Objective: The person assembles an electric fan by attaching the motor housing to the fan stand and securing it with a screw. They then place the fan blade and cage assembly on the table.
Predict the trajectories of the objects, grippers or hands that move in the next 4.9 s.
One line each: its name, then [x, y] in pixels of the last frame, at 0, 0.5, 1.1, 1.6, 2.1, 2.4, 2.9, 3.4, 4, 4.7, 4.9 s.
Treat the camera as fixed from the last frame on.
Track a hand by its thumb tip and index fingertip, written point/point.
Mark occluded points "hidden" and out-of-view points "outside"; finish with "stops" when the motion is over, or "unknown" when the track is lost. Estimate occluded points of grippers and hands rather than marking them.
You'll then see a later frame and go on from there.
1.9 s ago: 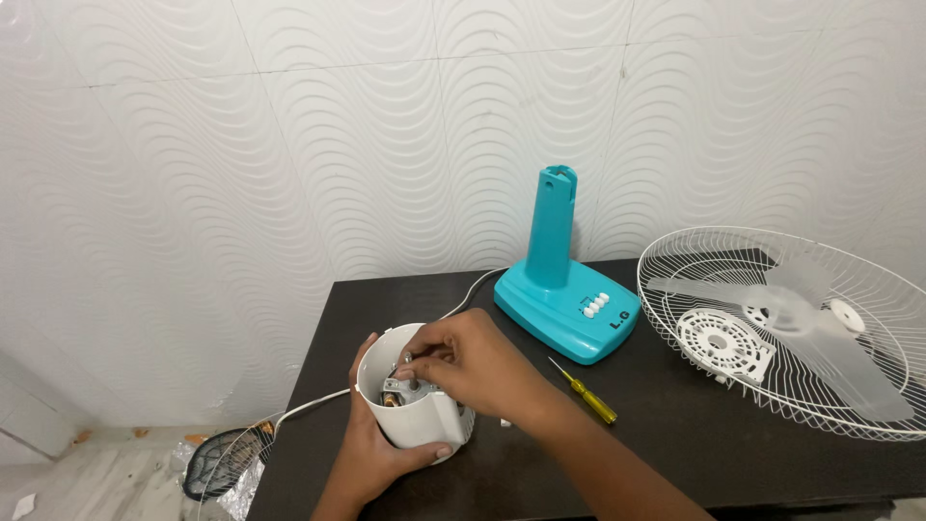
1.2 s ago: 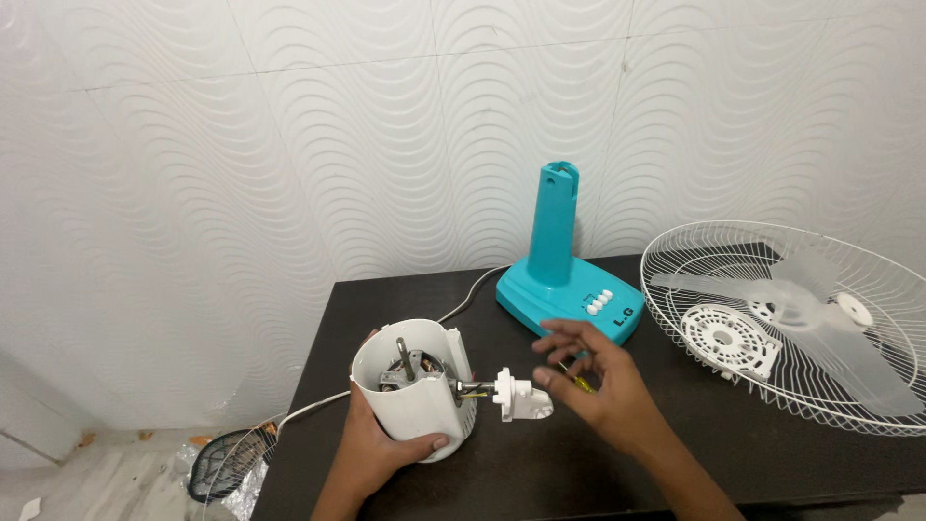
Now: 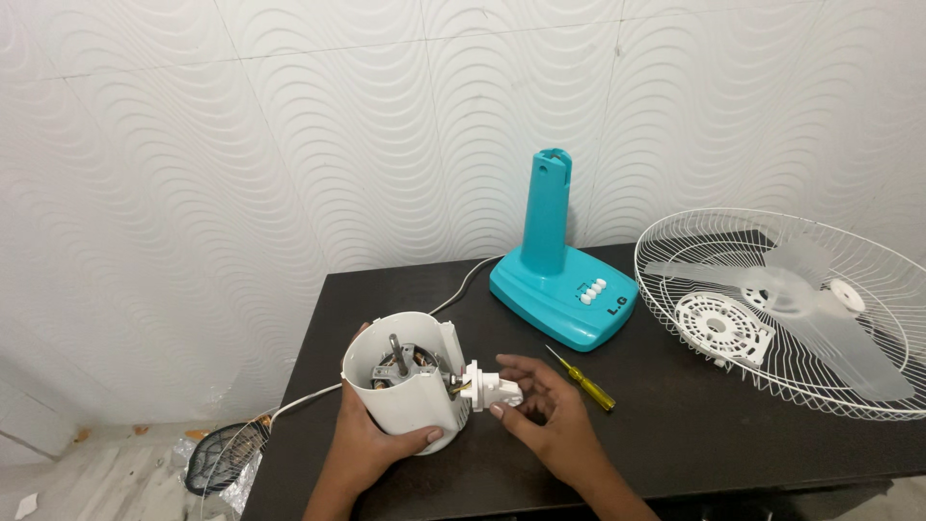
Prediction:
white cylindrical fan motor housing: [407, 381] [405, 379] [398, 383] [393, 382] [425, 368] [448, 360] [463, 361] [464, 358] [469, 360] [480, 366] [479, 367]
white plastic neck bracket: [491, 388] [485, 387] [481, 391] [477, 392] [507, 370] [532, 354] [548, 367] [552, 366] [543, 364] [563, 376] [564, 379]
round white slotted motor cover: [722, 329] [722, 329] [722, 329] [722, 329] [722, 329] [722, 329] [708, 324] [669, 283] [605, 324] [579, 315] [564, 303]
left hand: [439, 433]/[368, 331] [438, 430]/[369, 328] [437, 425]/[357, 332] [433, 421]/[355, 334] [466, 403]/[389, 327] [489, 395]/[419, 340] [506, 406]/[424, 329] [508, 406]/[426, 323] [513, 406]/[427, 323] [518, 413]/[423, 321] [519, 415]/[425, 318]
right hand: [495, 411]/[499, 360] [504, 402]/[498, 377] [508, 402]/[504, 385] [508, 404]/[499, 383] [539, 380]/[532, 359] [618, 350]/[607, 329] [700, 356]/[715, 309] [641, 334]/[705, 222] [668, 317]/[580, 291] [611, 296]/[587, 282] [612, 299]/[574, 280]

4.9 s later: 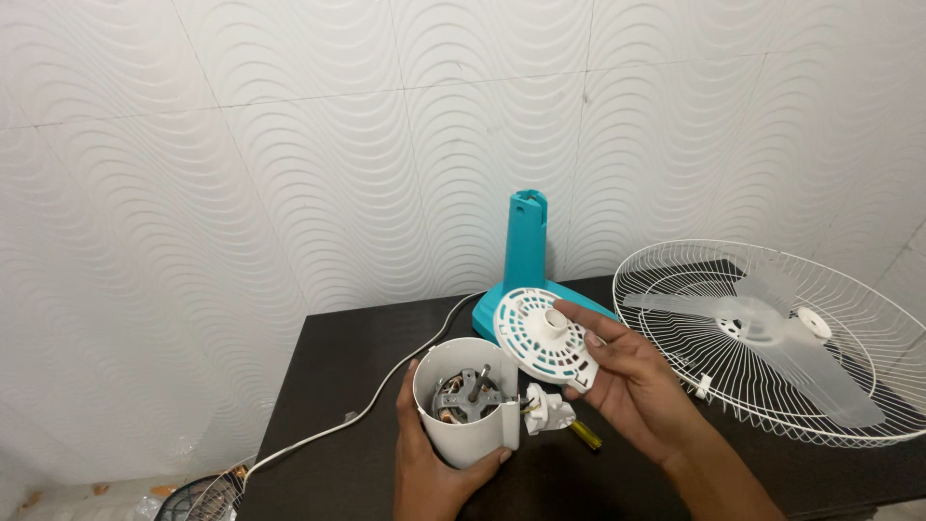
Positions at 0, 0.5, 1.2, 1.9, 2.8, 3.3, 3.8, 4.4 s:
white cylindrical fan motor housing: [466, 402] [461, 426] [460, 396] [471, 395] [474, 402] [471, 400] [451, 399] [460, 404]
white plastic neck bracket: [548, 411] [535, 414] [546, 411] hidden hidden hidden [602, 505] [608, 489]
round white slotted motor cover: [546, 337] [480, 360] [602, 402] [609, 406] stops
left hand: [506, 450]/[411, 354] [504, 443]/[407, 356] [498, 443]/[424, 360] [501, 446]/[430, 361] [517, 469]/[440, 359] [438, 431]/[442, 414] [421, 445]/[433, 428] [415, 449]/[432, 428]
right hand: [590, 332]/[554, 313] [490, 377]/[478, 333] [617, 398]/[615, 389] [501, 415]/[484, 401] [485, 385]/[486, 381] [490, 360]/[488, 368] [450, 365]/[460, 365] outside/[591, 468]

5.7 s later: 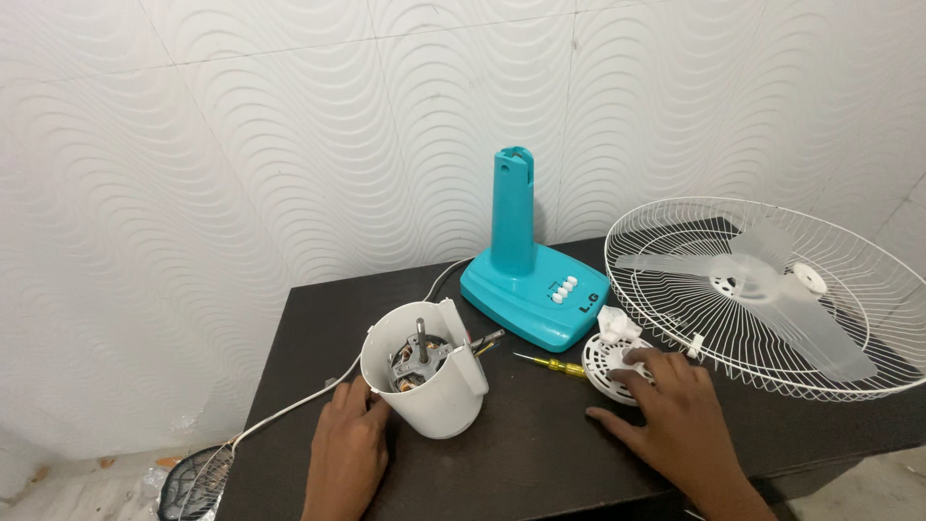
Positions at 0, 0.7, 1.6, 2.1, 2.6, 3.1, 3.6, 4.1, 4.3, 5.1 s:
white cylindrical fan motor housing: [424, 369] [424, 369] [424, 369] [424, 369] [424, 369] [392, 412] [400, 390] [414, 387] [412, 386] [395, 380]
round white slotted motor cover: [618, 366] [551, 375] [528, 402] [385, 332] [382, 349] [426, 368] [464, 395] [485, 393] [484, 391] [474, 385]
left hand: [372, 426]/[388, 404] [377, 423]/[389, 408] [372, 422]/[386, 402] [372, 420]/[389, 398] [376, 416]/[390, 396] [395, 422]/[395, 380] [479, 440]/[442, 345] [474, 425]/[426, 339] stops
right hand: [599, 407]/[620, 377] [576, 413]/[587, 395] [531, 444]/[523, 361] [409, 398]/[416, 270] [421, 413]/[411, 299] [454, 432]/[435, 339] [481, 460]/[466, 356] [492, 461]/[484, 363] [495, 461]/[483, 363] [506, 456]/[465, 362]

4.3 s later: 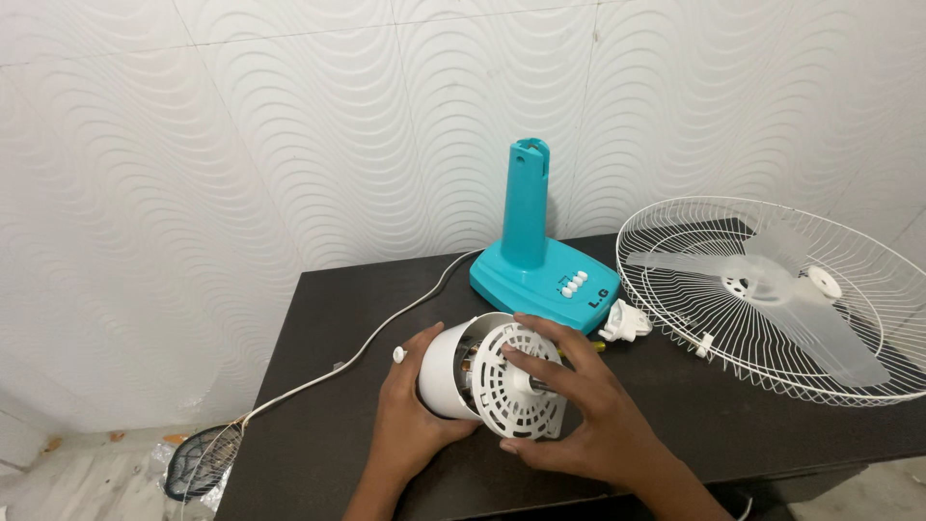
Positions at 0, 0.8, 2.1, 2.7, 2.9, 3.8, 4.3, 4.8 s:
white cylindrical fan motor housing: [457, 370] [438, 364] [437, 400] [410, 388] [410, 394] [395, 389] [380, 387] [396, 386]
round white slotted motor cover: [518, 381] [517, 375] [493, 365] [486, 384] [486, 387] [475, 387] [475, 374] [477, 374]
left hand: [485, 419]/[442, 328] [485, 423]/[446, 332] [483, 456]/[459, 348] [482, 429]/[438, 335] [485, 434]/[438, 337] [486, 423]/[431, 333] [435, 415]/[434, 330] [441, 410]/[432, 333]
right hand: [510, 454]/[502, 354] [522, 449]/[485, 353] [494, 441]/[456, 349] [485, 457]/[449, 369] [484, 463]/[451, 376] [476, 467]/[444, 381] [479, 446]/[443, 369] [477, 444]/[443, 366]

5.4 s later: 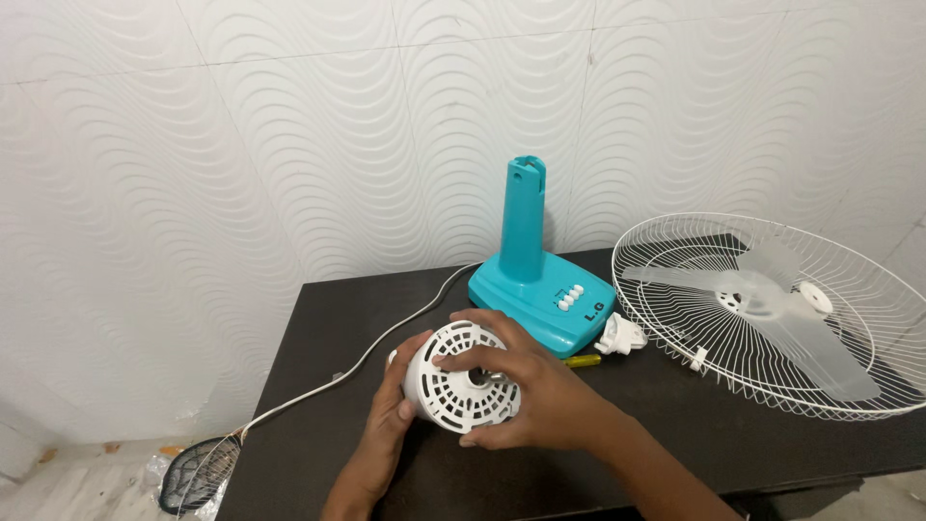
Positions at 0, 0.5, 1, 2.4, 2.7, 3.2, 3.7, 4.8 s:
white cylindrical fan motor housing: [424, 378] [421, 379] [416, 382] [432, 373] [432, 374] [443, 375] [445, 376] [446, 388]
round white slotted motor cover: [469, 376] [460, 372] [460, 382] [463, 360] [459, 352] [453, 332] [470, 336] [456, 347]
left hand: [407, 399]/[430, 339] [431, 414]/[423, 337] [462, 452]/[421, 342] [443, 415]/[411, 339] [464, 421]/[404, 335] [435, 382]/[412, 344] [469, 419]/[418, 352] [478, 421]/[411, 344]
right hand: [469, 451]/[442, 372] [462, 449]/[432, 371] [462, 452]/[462, 316] [460, 425]/[499, 323] [459, 416]/[485, 316] [477, 404]/[490, 323] [491, 398]/[511, 332] [475, 420]/[472, 392]

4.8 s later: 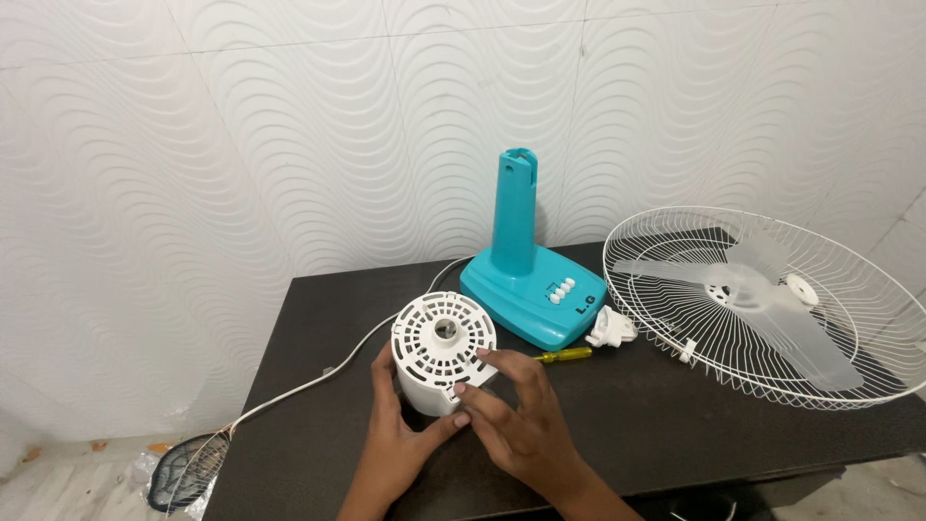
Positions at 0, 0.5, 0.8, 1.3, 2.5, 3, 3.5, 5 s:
white cylindrical fan motor housing: [434, 382] [435, 382] [436, 383] [433, 374] [440, 383] [428, 379] [424, 376] [418, 373]
round white slotted motor cover: [444, 340] [455, 350] [456, 352] [446, 348] [452, 359] [432, 354] [427, 349] [423, 335]
left hand: [467, 415]/[400, 338] [474, 425]/[405, 334] [469, 426]/[408, 331] [460, 419]/[405, 330] [462, 416]/[411, 327] [445, 415]/[396, 330] [443, 408]/[401, 335] [456, 399]/[387, 336]
right hand: [464, 413]/[460, 385] [471, 411]/[466, 401] [480, 406]/[463, 400] [472, 404]/[449, 393] [453, 416]/[466, 328] [468, 394]/[464, 337] [474, 366]/[463, 342] [473, 393]/[474, 425]

